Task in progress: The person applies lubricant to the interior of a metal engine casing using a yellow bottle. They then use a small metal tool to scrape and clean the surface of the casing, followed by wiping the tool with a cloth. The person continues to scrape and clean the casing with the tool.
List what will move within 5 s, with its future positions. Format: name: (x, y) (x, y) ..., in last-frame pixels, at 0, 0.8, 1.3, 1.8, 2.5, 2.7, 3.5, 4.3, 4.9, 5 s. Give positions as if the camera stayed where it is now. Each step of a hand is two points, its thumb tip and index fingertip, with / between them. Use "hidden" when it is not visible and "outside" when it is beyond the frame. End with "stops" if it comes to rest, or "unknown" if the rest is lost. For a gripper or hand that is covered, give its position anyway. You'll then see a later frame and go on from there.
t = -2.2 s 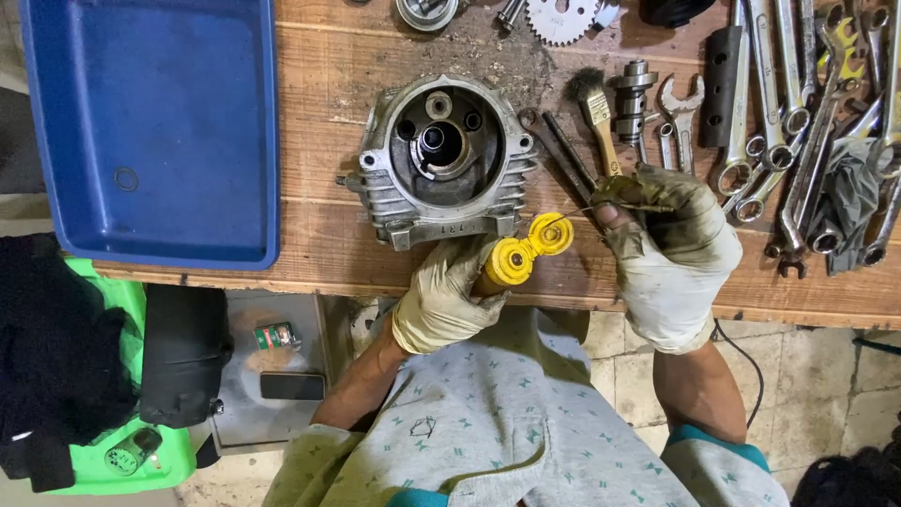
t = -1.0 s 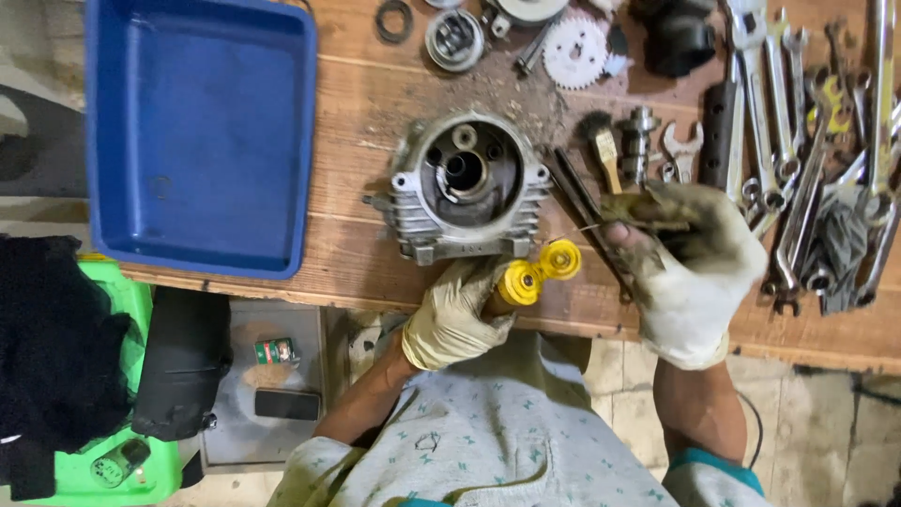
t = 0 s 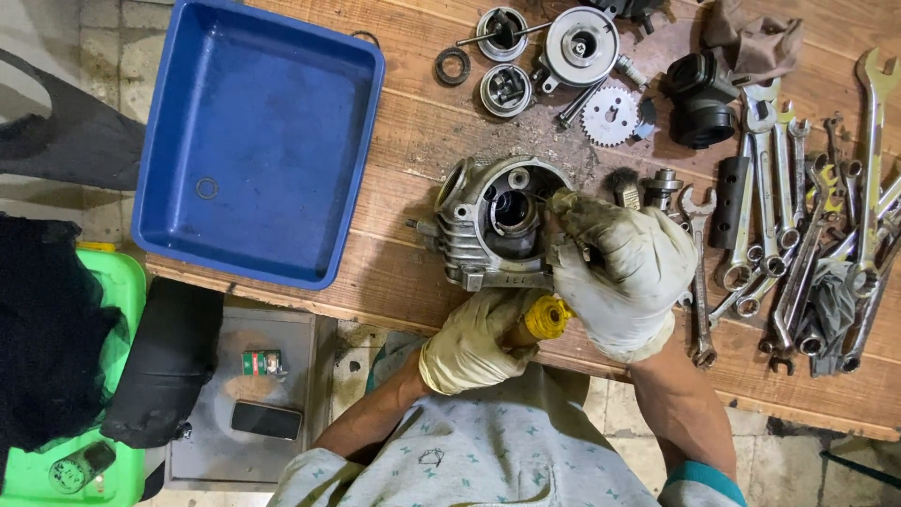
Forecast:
yellow flip-cap bottle: (542, 320) (542, 322) (542, 320) (533, 337) (528, 354) (523, 364) (535, 333) (537, 316) stops
thin wire applicator: (535, 199) (520, 203) (548, 223) hidden hidden hidden hidden hidden hidden hidden
left hand: (531, 347)/(537, 293) (528, 349)/(525, 298) (529, 350)/(524, 306) (503, 326)/(522, 333) (506, 335)/(528, 354) (493, 348)/(516, 374) (527, 361)/(547, 320) (527, 335)/(520, 291) (529, 342)/(521, 294) (532, 340)/(523, 292)
right hand: (563, 217)/(579, 220) (533, 215)/(554, 216) (541, 228)/(561, 205) (556, 212)/(559, 186) (590, 229)/(559, 197) (577, 226)/(563, 193) (598, 221)/(559, 171) (596, 263)/(535, 208) (582, 229)/(545, 182) (554, 238)/(577, 206)

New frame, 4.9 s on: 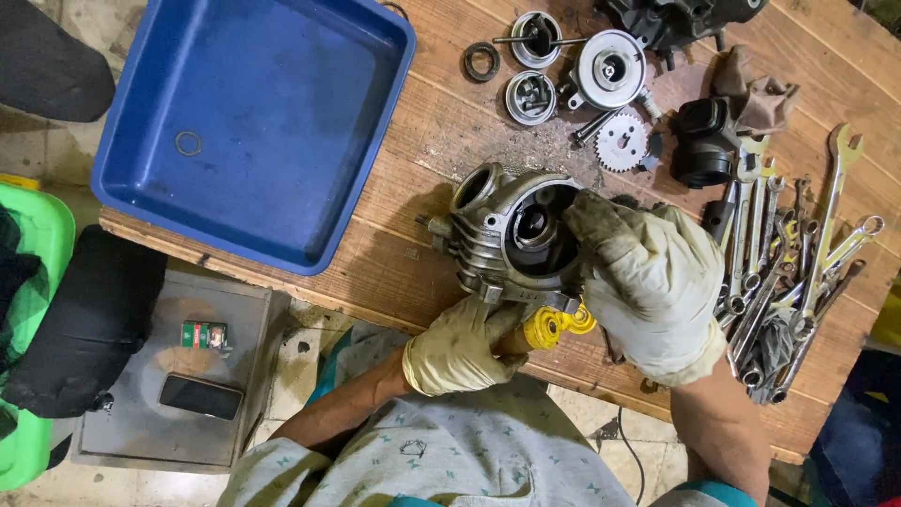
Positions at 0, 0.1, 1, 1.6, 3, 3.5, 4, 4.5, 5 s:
thin wire applicator: hidden hidden hidden hidden (615, 293) (617, 295) (627, 296) (587, 229) hidden
left hand: (522, 352)/(522, 305) (526, 351)/(525, 303) (540, 362)/(521, 308) (524, 349)/(523, 305) stops
right hand: (609, 255)/(586, 205) (580, 259)/(609, 232) (571, 243)/(565, 235) (701, 300)/(667, 336) (629, 294)/(644, 268) (628, 292)/(635, 273) (637, 303)/(652, 270) (625, 241)/(628, 240) (611, 258)/(596, 216)

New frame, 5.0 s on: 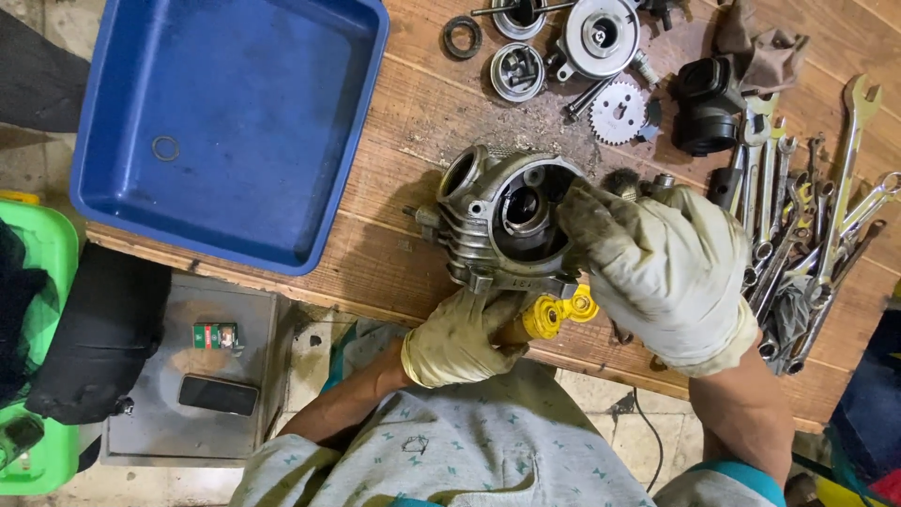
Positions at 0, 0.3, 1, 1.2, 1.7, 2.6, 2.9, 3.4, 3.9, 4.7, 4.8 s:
left hand: (523, 339)/(529, 289) (525, 338)/(527, 290) (524, 358)/(522, 297) (532, 350)/(524, 292) (527, 333)/(522, 276) (525, 337)/(518, 297) (525, 344)/(524, 291) (521, 350)/(530, 292) (525, 349)/(528, 291) (521, 345)/(527, 293) (520, 342)/(526, 293)
right hand: (603, 241)/(583, 198) (571, 240)/(563, 201) (546, 240)/(552, 228) (573, 227)/(559, 220) (576, 206)/(572, 199) (583, 255)/(548, 216) (549, 222)/(547, 189) (584, 212)/(585, 213) (572, 213)/(586, 183) (596, 235)/(588, 211) (584, 235)/(597, 219)

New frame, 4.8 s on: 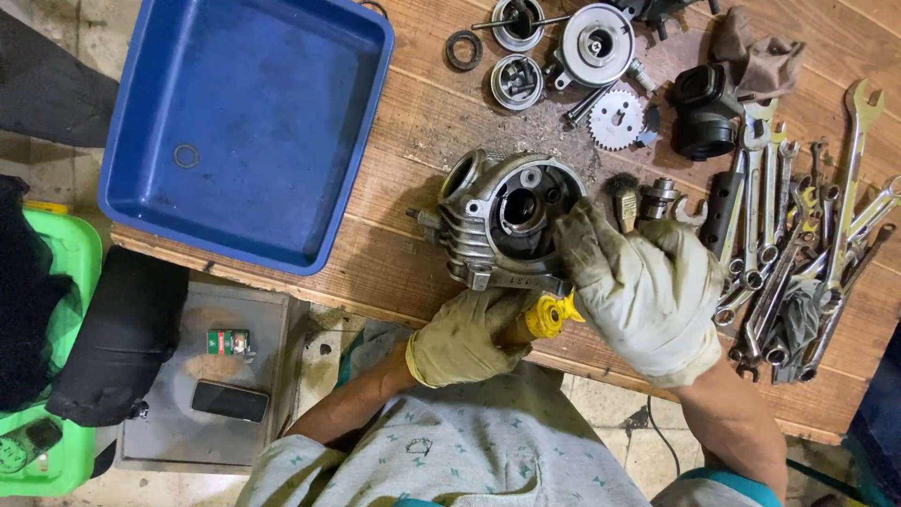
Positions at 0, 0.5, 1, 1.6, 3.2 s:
yellow flip-cap bottle: (539, 320) (538, 317) (527, 330) (578, 326) hidden
left hand: (523, 341)/(528, 292) (526, 335)/(526, 294) (536, 349)/(533, 298) (578, 348)/(580, 292) (480, 332)/(489, 302)
right hand: (581, 231)/(591, 212) (700, 256)/(720, 257) (626, 280)/(627, 273) (715, 269)/(740, 260) unknown

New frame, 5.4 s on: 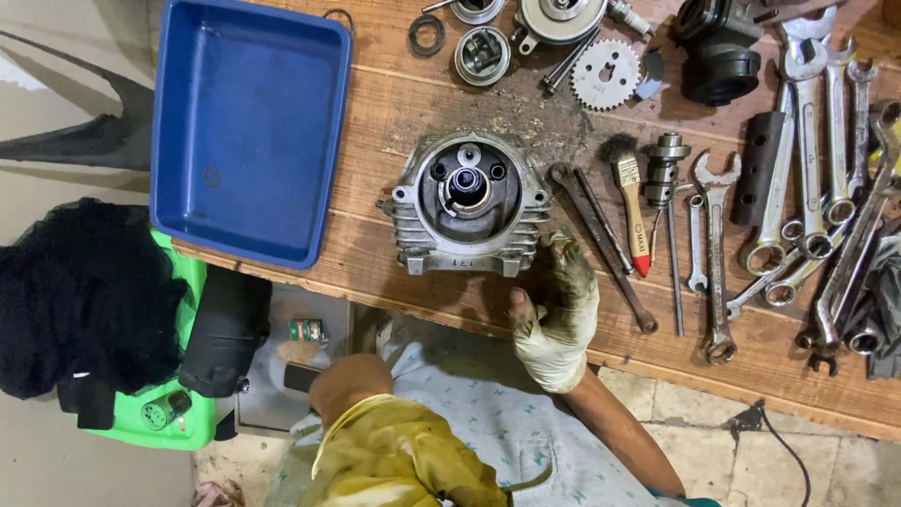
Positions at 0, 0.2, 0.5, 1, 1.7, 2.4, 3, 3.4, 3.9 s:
finned metal engine casing: (467, 203) (467, 203) (467, 203) (465, 211) (473, 231) (473, 235) (468, 239) stops
right hand: (523, 290)/(565, 252) (520, 291)/(562, 249) (519, 294)/(559, 255) (512, 295)/(545, 261) (512, 289)/(546, 267) (500, 289)/(536, 265) (503, 300)/(540, 273) (508, 307)/(548, 278) (499, 317)/(539, 284)

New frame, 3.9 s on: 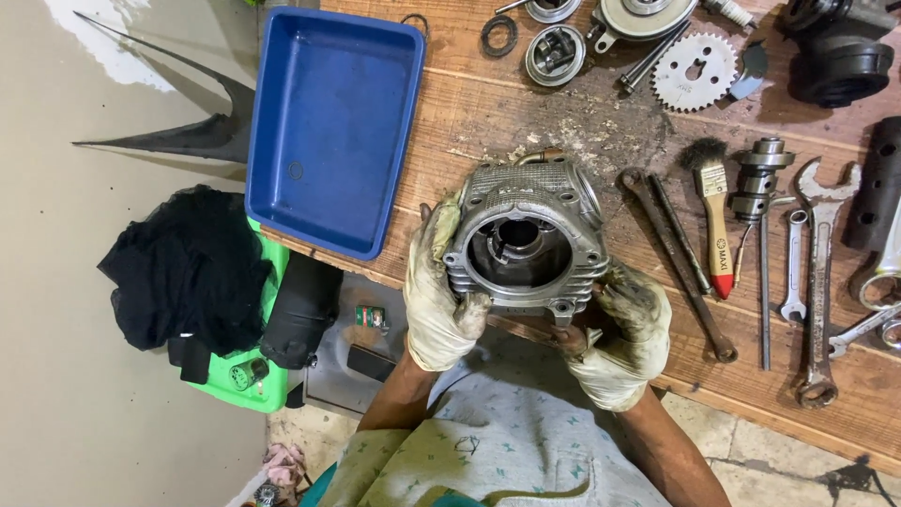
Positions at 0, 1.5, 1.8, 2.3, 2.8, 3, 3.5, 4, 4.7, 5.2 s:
finned metal engine casing: (525, 238) (547, 237) (540, 236) (532, 236) (529, 237) (531, 238) (530, 239) (529, 240) (533, 239) (535, 236)
dark metal scraper rod: (680, 232) (680, 232) (680, 232) (680, 232) (678, 228) (678, 228) (695, 247) (630, 303) (537, 291) (502, 274)
left hand: (494, 296)/(451, 215) (511, 295)/(460, 213) (508, 290)/(457, 218) (500, 286)/(450, 223) (495, 303)/(446, 231) (495, 303)/(447, 231) (490, 304)/(444, 232) stops
right hand: (556, 320)/(603, 290) (580, 310)/(631, 279) (576, 310)/(625, 274) (571, 313)/(617, 276) (722, 273)/(743, 295) (696, 277)/(730, 275) (758, 295)/(769, 285) (693, 388)/(704, 375) (587, 349)/(594, 345) (526, 316)/(527, 300)

